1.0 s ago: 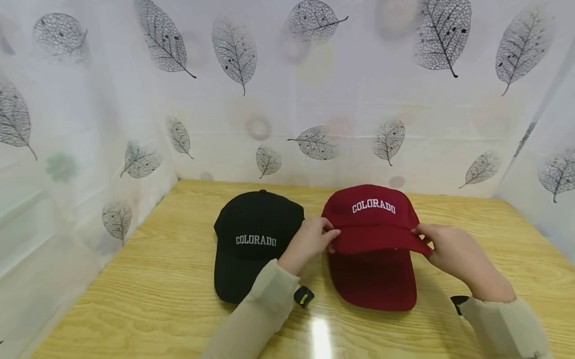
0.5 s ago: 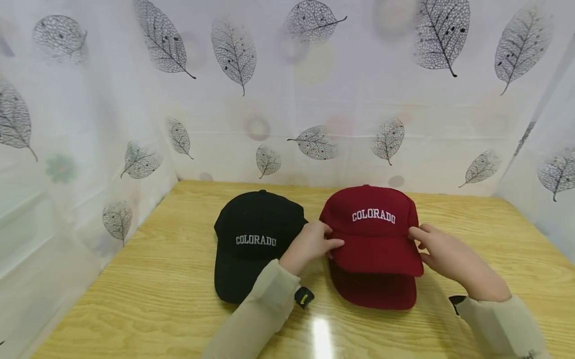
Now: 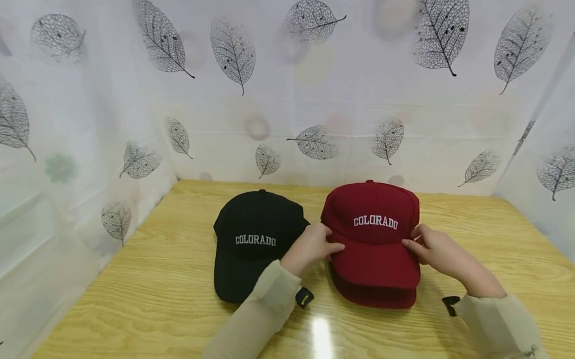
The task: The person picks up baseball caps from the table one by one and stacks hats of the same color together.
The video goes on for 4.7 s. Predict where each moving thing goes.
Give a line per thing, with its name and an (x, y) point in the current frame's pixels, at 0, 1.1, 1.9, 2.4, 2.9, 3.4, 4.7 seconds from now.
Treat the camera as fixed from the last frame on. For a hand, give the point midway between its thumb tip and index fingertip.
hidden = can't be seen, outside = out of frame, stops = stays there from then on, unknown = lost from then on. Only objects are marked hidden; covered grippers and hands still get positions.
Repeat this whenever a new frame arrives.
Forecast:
red Colorado baseball cap: (373, 233) (371, 245) (372, 247) (371, 248) (377, 242) stops
left hand: (340, 249) (341, 267) (338, 257) (335, 259) (344, 253) (346, 245) (255, 225)
right hand: (406, 244) (402, 270) (403, 263) (400, 266) (404, 256) (405, 257) (409, 265)

